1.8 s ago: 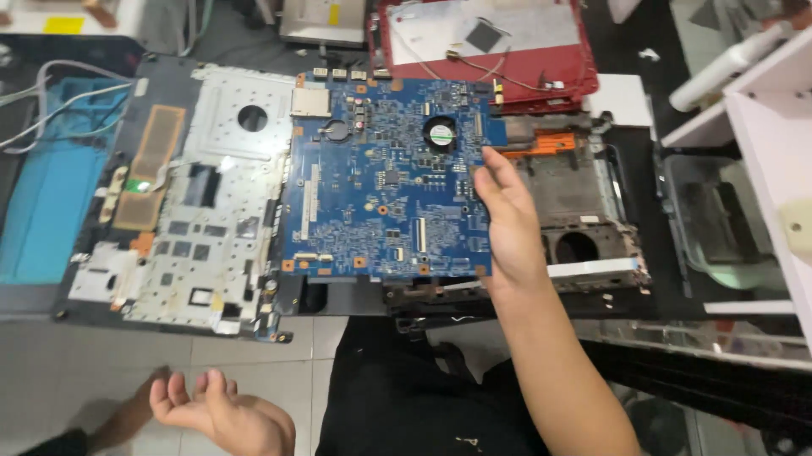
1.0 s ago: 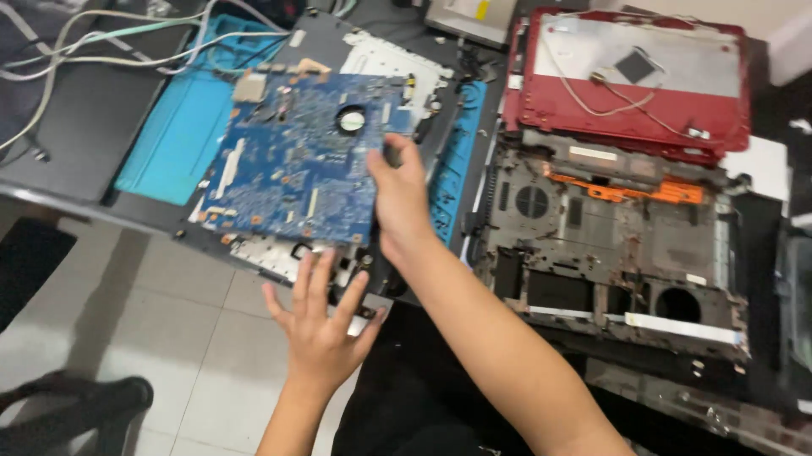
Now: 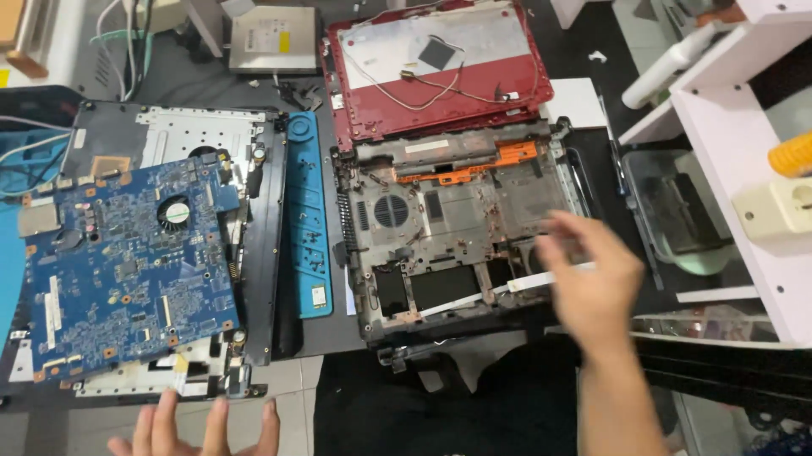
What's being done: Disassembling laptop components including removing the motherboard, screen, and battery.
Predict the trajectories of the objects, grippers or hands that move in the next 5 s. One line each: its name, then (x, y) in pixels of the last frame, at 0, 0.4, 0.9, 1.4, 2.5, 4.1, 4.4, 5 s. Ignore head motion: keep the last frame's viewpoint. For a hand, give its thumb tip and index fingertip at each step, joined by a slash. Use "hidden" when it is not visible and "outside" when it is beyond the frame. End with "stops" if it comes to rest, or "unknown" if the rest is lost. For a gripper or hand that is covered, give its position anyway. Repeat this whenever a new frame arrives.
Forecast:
laptop bottom case with orange bracket: (463, 231) (463, 231) (483, 219) (496, 202) (489, 278) (115, 254) stops
left hand: (262, 400)/(240, 377) (398, 335)/(345, 288) (391, 308)/(350, 261) (346, 281)/(336, 244) (344, 346)/(346, 309) (310, 437)/(293, 430) (411, 321)/(373, 274) (356, 284)/(348, 262)
right hand: (538, 241)/(551, 216) (614, 252)/(626, 240) (635, 240)/(630, 232) (693, 210)/(657, 192) (699, 286)/(654, 251) (637, 227)/(642, 218) (595, 232)/(608, 209) (585, 237)/(601, 203)

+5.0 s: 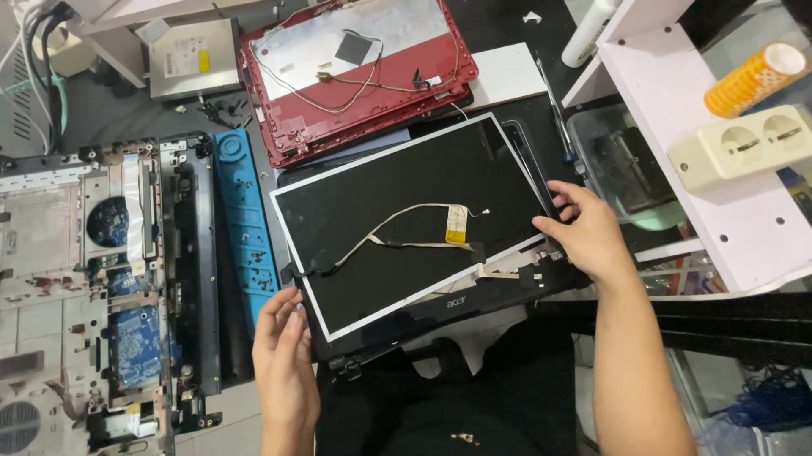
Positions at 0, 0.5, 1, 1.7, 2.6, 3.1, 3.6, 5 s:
LCD screen panel: (410, 224) (412, 223) (412, 224) (411, 217) (483, 168) (496, 115) (510, 52) (296, 22)
display cable with yellow tag: (373, 234) (373, 234) (373, 234) (373, 234) (373, 234) (373, 234) (373, 234) (435, 178)
left hand: (296, 314)/(290, 290) (317, 306)/(299, 279) (324, 307)/(302, 279) (321, 301)/(299, 274) (335, 309)/(314, 280) (338, 306)/(315, 280) (333, 260)/(301, 228) (261, 81)/(248, 73)
right hand: (537, 223)/(548, 186) (537, 213)/(544, 184) (472, 127)/(495, 113) (486, 116)/(498, 109) (550, 44)/(536, 47) unknown

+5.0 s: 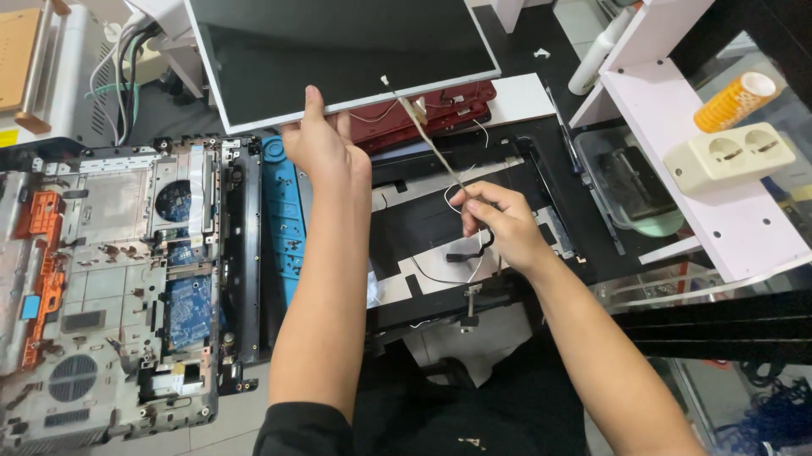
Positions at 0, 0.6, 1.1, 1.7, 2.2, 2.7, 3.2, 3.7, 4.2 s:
LCD screen panel: (345, 44) (382, 62) (392, 75) (383, 76) stops
black Acer screen bezel: (469, 294) (469, 294) (469, 294) (469, 294) (474, 289) (461, 288) (463, 256) (464, 287) (465, 310)
display cable with yellow tag: (457, 184) (453, 203) (439, 213) stops
left hand: (310, 92)/(299, 85) (333, 104)/(327, 99) (352, 113)/(349, 110) (335, 89)/(336, 100) (354, 233)/(337, 220) (340, 273)/(318, 265) (323, 228)/(307, 213) (314, 269)/(305, 252) (319, 366)/(245, 339)
right hand: (470, 202)/(453, 203) (459, 206)/(452, 192) (506, 234)/(510, 203) (571, 259)/(585, 246) (551, 238)/(568, 234) (558, 222)/(571, 209) (566, 200)/(580, 183) (614, 231)/(596, 208) (564, 242)/(553, 231)

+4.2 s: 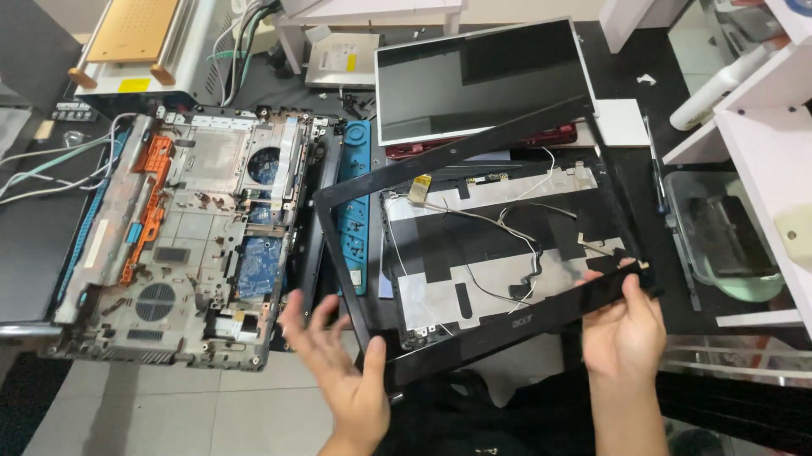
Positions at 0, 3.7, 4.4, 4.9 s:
black Acer screen bezel: (518, 323) (262, 221) stops
right hand: (638, 280)/(627, 266) (468, 426)/(478, 405) (494, 228)/(501, 209) (537, 249)/(544, 237)

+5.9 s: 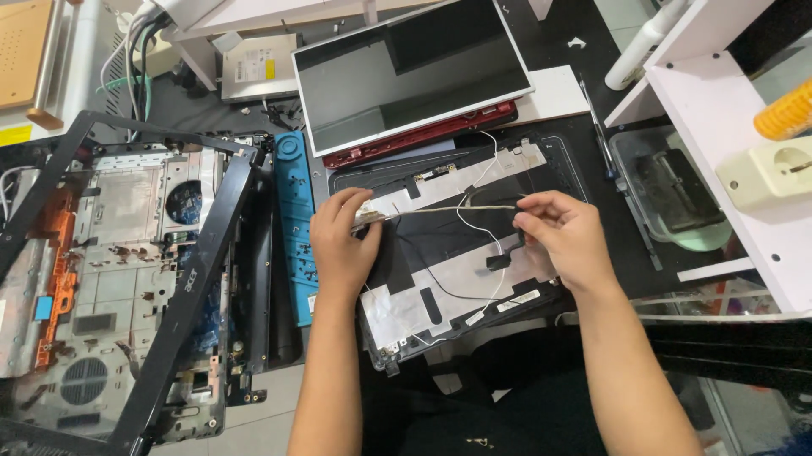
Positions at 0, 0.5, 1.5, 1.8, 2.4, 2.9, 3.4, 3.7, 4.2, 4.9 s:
display cable with yellow tag: (459, 208) (461, 199) (460, 208) (458, 207) (458, 210) (459, 212) (458, 211) (458, 211) (506, 193) (472, 213)
left hand: (378, 219)/(372, 199) (366, 213)/(356, 199) (343, 201)/(338, 195) (340, 198)/(338, 191) (354, 192)/(344, 177) (362, 202)/(350, 182) (365, 208)/(356, 193) (404, 220)/(397, 201) (524, 183)/(526, 145) (359, 14)/outside
right hand: (519, 219)/(518, 207) (540, 227)/(544, 217) (507, 263)/(512, 237) (519, 270)/(525, 248) (584, 228)/(587, 210) (580, 227)/(581, 216) (594, 208)/(595, 202) (591, 180)/(594, 173) (534, 160)/(537, 146) (526, 200)/(519, 185)

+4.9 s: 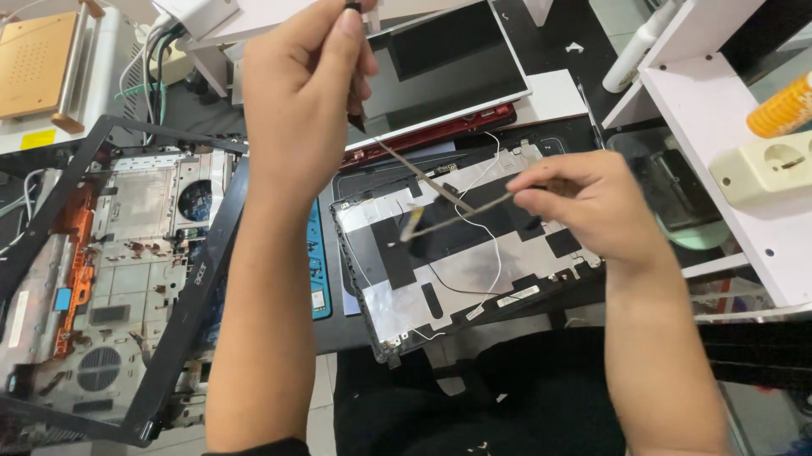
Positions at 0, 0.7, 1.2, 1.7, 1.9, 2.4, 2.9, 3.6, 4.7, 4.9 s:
display cable with yellow tag: (467, 212) (504, 228) (479, 229) (466, 230) (464, 229) (466, 229) (471, 230) stops
left hand: (354, 18)/(379, 3) (395, 179)/(392, 181) (401, 183)/(403, 178) (394, 184)/(401, 177) (397, 190)/(402, 173) (403, 187)/(403, 179) (406, 177)/(408, 174) stops
right hand: (522, 200)/(516, 185) (515, 198)/(518, 186) (424, 185)/(424, 172) (411, 182)/(413, 177) (411, 180)/(412, 176) (413, 182)/(411, 171) (424, 173)/(426, 164) stops

